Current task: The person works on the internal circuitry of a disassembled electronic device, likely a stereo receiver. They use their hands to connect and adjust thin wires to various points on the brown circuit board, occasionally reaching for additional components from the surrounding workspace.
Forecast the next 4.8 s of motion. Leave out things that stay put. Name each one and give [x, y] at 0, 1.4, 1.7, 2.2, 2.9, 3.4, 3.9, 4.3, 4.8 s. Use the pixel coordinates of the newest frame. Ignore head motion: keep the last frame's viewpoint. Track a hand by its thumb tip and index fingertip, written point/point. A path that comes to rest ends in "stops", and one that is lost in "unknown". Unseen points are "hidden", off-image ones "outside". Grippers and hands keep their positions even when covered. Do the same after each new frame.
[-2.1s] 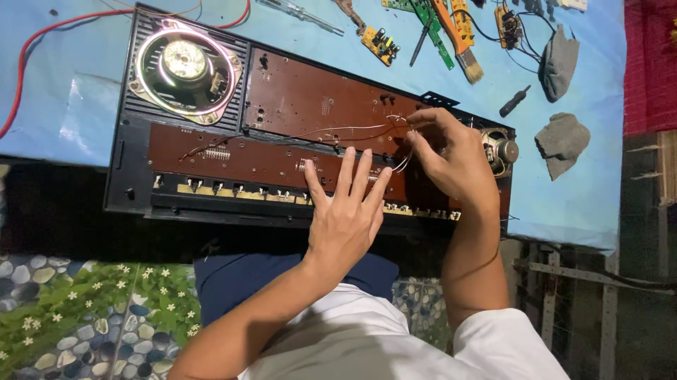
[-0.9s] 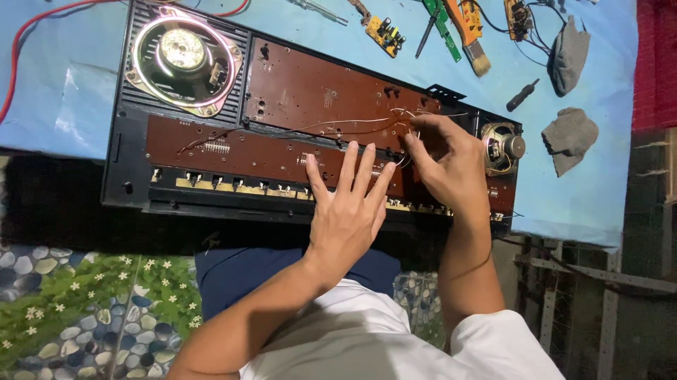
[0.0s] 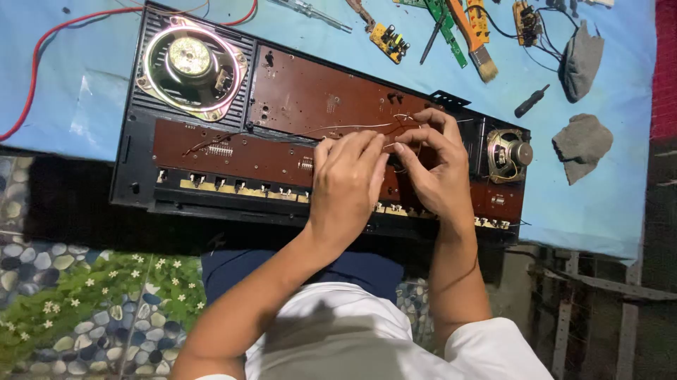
left hand: [387, 155]/[386, 135] [389, 152]/[388, 140] [389, 152]/[390, 145] [383, 150]/[389, 147] [405, 190]/[399, 164] [401, 194]/[393, 165] stops
right hand: [396, 143]/[398, 138] [400, 148]/[403, 142] [398, 147]/[402, 143] [394, 152]/[396, 145] [408, 134]/[410, 135] stops

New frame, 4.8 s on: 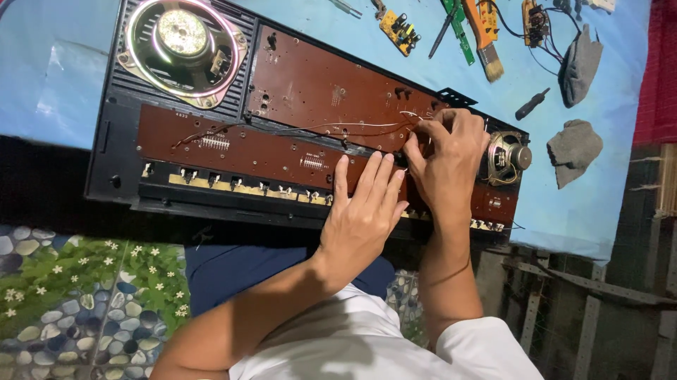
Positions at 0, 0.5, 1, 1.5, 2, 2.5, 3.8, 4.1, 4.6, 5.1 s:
thin white looped wire: [417, 117] [415, 115] [414, 115] [413, 115] [412, 113] [411, 113] [427, 125] stops
left hand: [407, 198]/[401, 170] [406, 198]/[400, 170] [405, 198]/[400, 170] [405, 197]/[400, 168] [405, 197]/[399, 168] [404, 196]/[399, 167] [385, 165]/[394, 153] [398, 178]/[404, 167] [394, 172]/[396, 161] [389, 167]/[392, 164]
right hand: [415, 135]/[418, 135] [415, 135]/[419, 134] [415, 132]/[421, 131] [415, 132]/[420, 131] [412, 130]/[418, 129] [408, 132]/[414, 133] [395, 164]/[396, 159] [395, 165]/[396, 160] [395, 168]/[396, 165] [400, 166]/[402, 165]

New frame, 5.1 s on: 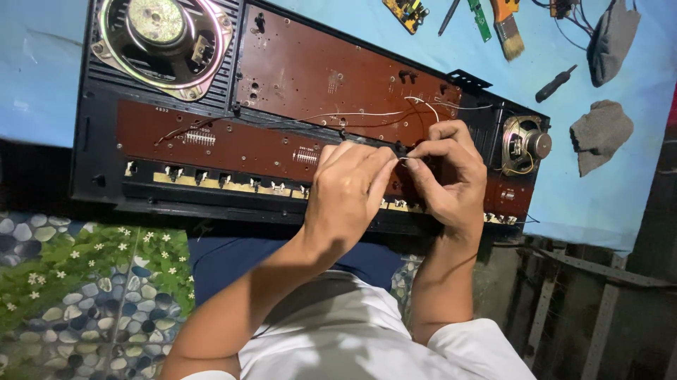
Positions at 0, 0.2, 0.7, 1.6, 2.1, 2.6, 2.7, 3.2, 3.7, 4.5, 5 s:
thin white looped wire: [436, 115] [436, 114] [436, 116] [433, 110] [431, 107] [427, 106] stops
left hand: [394, 159]/[397, 155] [396, 163]/[399, 152] [397, 165]/[402, 164] [379, 159]/[386, 148] [387, 187]/[404, 156] [388, 189]/[397, 154] stops
right hand: [408, 156]/[410, 155] [407, 157]/[407, 154] [400, 164]/[406, 162] [430, 122]/[433, 125] [420, 123]/[426, 122] [418, 122]/[423, 119] [419, 123]/[423, 121] [415, 126]/[420, 124] [415, 124]/[419, 122] [417, 120]/[422, 119] [416, 118]/[422, 116]

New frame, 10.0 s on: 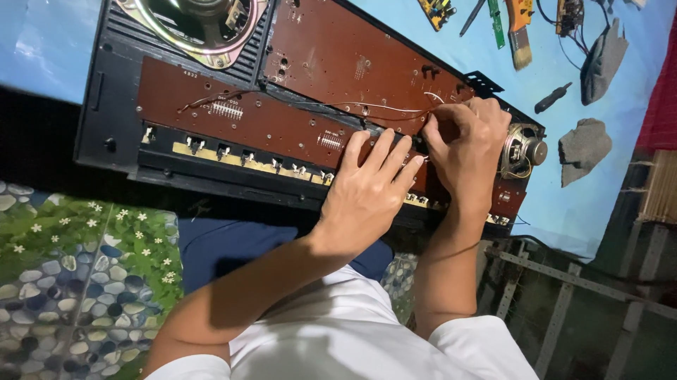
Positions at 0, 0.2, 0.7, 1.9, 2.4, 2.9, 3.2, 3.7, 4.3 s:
thin white looped wire: [440, 100] [440, 99] [439, 99] [438, 105] [443, 106] [451, 111] [448, 113] [463, 126] [494, 142]
left hand: [405, 181]/[415, 149] [404, 180]/[414, 150] [404, 181]/[413, 149] [404, 183]/[412, 151] [411, 179]/[419, 157] [415, 180]/[419, 163] [411, 181]/[416, 164] [427, 165]/[433, 148] [423, 168]/[431, 168]
right hand: [431, 118]/[437, 113] [430, 118]/[436, 112] [425, 122]/[433, 115] [425, 127]/[423, 115] [427, 127]/[428, 120] [437, 126]/[438, 119] [429, 131]/[434, 128] [424, 156]/[425, 152] [422, 167]/[422, 167]

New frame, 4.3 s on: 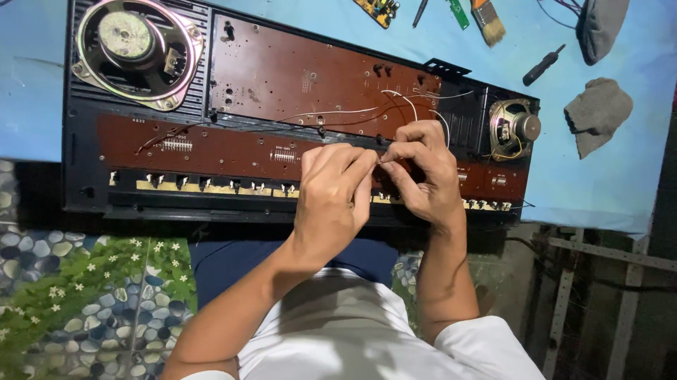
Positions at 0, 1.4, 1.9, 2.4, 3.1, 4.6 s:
thin white looped wire: [442, 120] [403, 105] [403, 103] [401, 100] [399, 99] [396, 97]
left hand: [372, 161]/[380, 159] [324, 150]/[326, 138] stops
right hand: [383, 159]/[383, 158] [388, 135]/[391, 135] [390, 136]/[393, 136] [388, 136]/[392, 136] [385, 136]/[392, 135] [384, 132]/[392, 130]

